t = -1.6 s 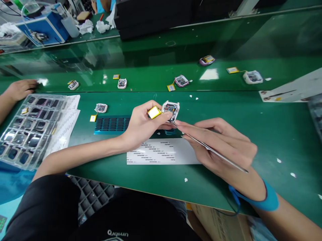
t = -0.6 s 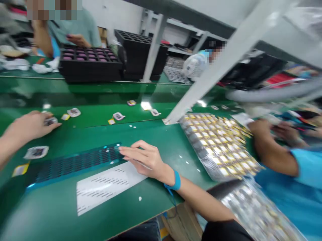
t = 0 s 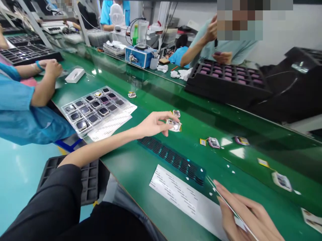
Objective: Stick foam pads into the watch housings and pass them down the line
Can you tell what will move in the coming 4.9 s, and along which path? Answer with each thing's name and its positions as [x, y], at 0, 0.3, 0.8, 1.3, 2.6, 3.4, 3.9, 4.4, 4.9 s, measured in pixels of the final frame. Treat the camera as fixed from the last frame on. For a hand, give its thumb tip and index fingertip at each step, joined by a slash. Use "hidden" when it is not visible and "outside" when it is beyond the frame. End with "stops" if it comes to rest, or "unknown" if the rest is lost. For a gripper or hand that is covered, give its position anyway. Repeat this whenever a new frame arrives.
metal tweezers: [231, 210] [226, 202] [195, 147] [178, 165] [179, 175] [172, 174] [191, 173] [244, 199] [243, 214]
white watch housing with battery: [174, 125] [176, 142] [175, 149] [171, 152] [165, 156] [168, 157] [173, 164] [192, 186] [182, 191]
left hand: [172, 126]/[176, 123] [177, 137]/[178, 133] [172, 149]/[182, 142] [172, 147]/[180, 146] [176, 156]/[174, 161] [170, 154]/[167, 152] [174, 165]/[170, 162] [203, 189]/[201, 185] [188, 193]/[188, 193]
right hand: [220, 191]/[221, 181] [210, 181]/[200, 164] [178, 147]/[179, 138] [175, 152]/[175, 147] [187, 155]/[176, 154] [180, 158]/[167, 153] [179, 162]/[175, 163] [226, 183]/[209, 199] [220, 198]/[215, 214]

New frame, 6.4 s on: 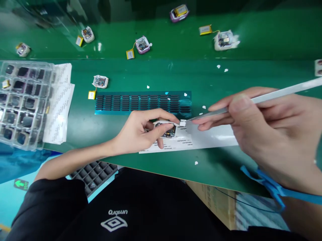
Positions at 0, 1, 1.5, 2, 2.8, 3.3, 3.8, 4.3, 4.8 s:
metal tweezers: [254, 101] [224, 108] [236, 97] [240, 97] [237, 107] [219, 124] [202, 140] [203, 140] [208, 140]
white watch housing with battery: [166, 129] [163, 123] [173, 123] [186, 117] [182, 116] [151, 64] [155, 84] [155, 90] [160, 88]
black foam strip: hidden hidden hidden hidden [191, 105] [179, 102] [167, 99] [166, 105] hidden
small white adhesive pad: [183, 123] [169, 124] hidden hidden hidden hidden hidden hidden hidden
left hand: [174, 127]/[178, 125] [174, 136]/[183, 117] [177, 124]/[179, 115] [181, 121]/[183, 119] [181, 121]/[183, 120] [161, 77]/[166, 87] [163, 94]/[155, 100] [167, 100]/[156, 106] [180, 101]/[163, 105]
right hand: [222, 97]/[206, 117] [190, 109]/[184, 121] [209, 99]/[200, 109] [212, 99]/[204, 105] [208, 106]/[200, 106] unknown

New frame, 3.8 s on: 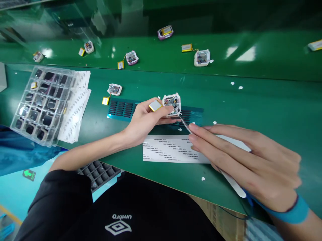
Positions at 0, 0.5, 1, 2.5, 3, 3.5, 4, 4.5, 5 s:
metal tweezers: [212, 158] [214, 158] [219, 159] [233, 178] [270, 163] [224, 151] [216, 143] [266, 165] [251, 144]
white watch housing with battery: [172, 105] [172, 111] [178, 113] hidden [141, 55] stops
white watch housing with battery: [202, 58] [202, 58] [202, 58] [202, 58] [199, 54] [204, 135] [196, 128] [211, 138] [213, 132]
left hand: [175, 107]/[166, 112] [178, 113]/[167, 118] [192, 117]/[174, 117] [153, 68]/[157, 60] [189, 61]/[185, 54] [207, 134]/[209, 129] [202, 126]/[206, 126] [225, 136]/[223, 135] [212, 131]/[214, 125]
right hand: [199, 143]/[193, 134] [206, 146]/[187, 135] [201, 144]/[188, 133] [211, 151]/[204, 146] [246, 141]/[228, 132] [206, 137]/[205, 132] [211, 130]/[203, 132] [222, 131]/[220, 129] [233, 123]/[231, 107]

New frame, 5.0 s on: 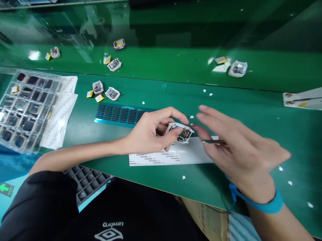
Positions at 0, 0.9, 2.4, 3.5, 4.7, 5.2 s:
metal tweezers: [214, 142] [220, 138] [244, 136] [243, 126] hidden [198, 158]
white watch housing with battery: [181, 133] [184, 139] [177, 136] [178, 144] [156, 91] [162, 105]
left hand: [185, 133]/[186, 127] [186, 140]/[182, 136] [179, 145]/[191, 132] [174, 144]/[186, 140] [159, 91]/[163, 95] [166, 106]/[155, 112]
right hand: [202, 125]/[197, 111] [185, 132]/[184, 134] [217, 127]/[208, 140] [212, 123]/[203, 126] unknown

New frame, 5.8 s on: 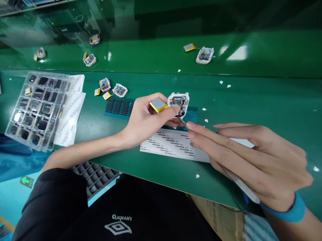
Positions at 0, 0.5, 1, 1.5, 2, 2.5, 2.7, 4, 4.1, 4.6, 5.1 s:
metal tweezers: [219, 161] [234, 155] [243, 163] [313, 142] [256, 147] [261, 130] [249, 127] [219, 142] [219, 146] [209, 147] [228, 121]
white watch housing with battery: [178, 105] [181, 105] [159, 78] [141, 57] stops
white watch housing with battery: [205, 56] [205, 56] [205, 56] [204, 58] [228, 133] [209, 128] [207, 135] [197, 124] [197, 127] [200, 131] [203, 136]
left hand: [181, 106]/[168, 113] [186, 110]/[182, 96] [162, 49]/[161, 41] [202, 57]/[197, 54] [226, 127]/[210, 117] [205, 125]/[205, 120] [207, 132]/[215, 131] [193, 127]/[192, 117] [193, 129]/[192, 120] [198, 131]/[194, 129] [199, 135]/[196, 132]
right hand: [207, 144]/[193, 133] [205, 136]/[203, 127] [209, 137]/[213, 137] [257, 126]/[230, 130] [215, 126]/[218, 127] [215, 122]/[218, 124] [222, 122]/[217, 127] [223, 129]/[204, 120] [223, 132]/[204, 122] [212, 135]/[196, 125] [198, 128]/[196, 130]

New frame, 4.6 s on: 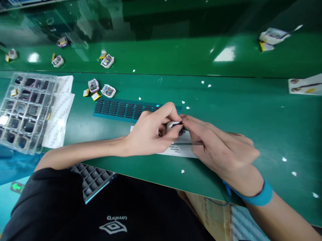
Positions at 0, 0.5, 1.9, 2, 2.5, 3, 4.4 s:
metal tweezers: [189, 143] [203, 118] [240, 106] [258, 104] [235, 116] [232, 118] [250, 132]
white watch housing with battery: [175, 128] [179, 134] [168, 140] [172, 135] [179, 141] [177, 142] [191, 145]
small white adhesive pad: hidden hidden [192, 133] [193, 130] [176, 138] [175, 137] hidden
left hand: [178, 129]/[174, 126] [180, 132]/[176, 129] [174, 141]/[179, 138] [175, 136]/[182, 133] [181, 151]/[190, 140] [178, 141]/[188, 141] [172, 126]/[186, 131]
right hand: [192, 132]/[175, 123] [178, 126]/[177, 127] [218, 109]/[206, 121] [227, 108]/[213, 119] [202, 119]/[195, 131] [199, 121]/[190, 130] [213, 120]/[208, 103]

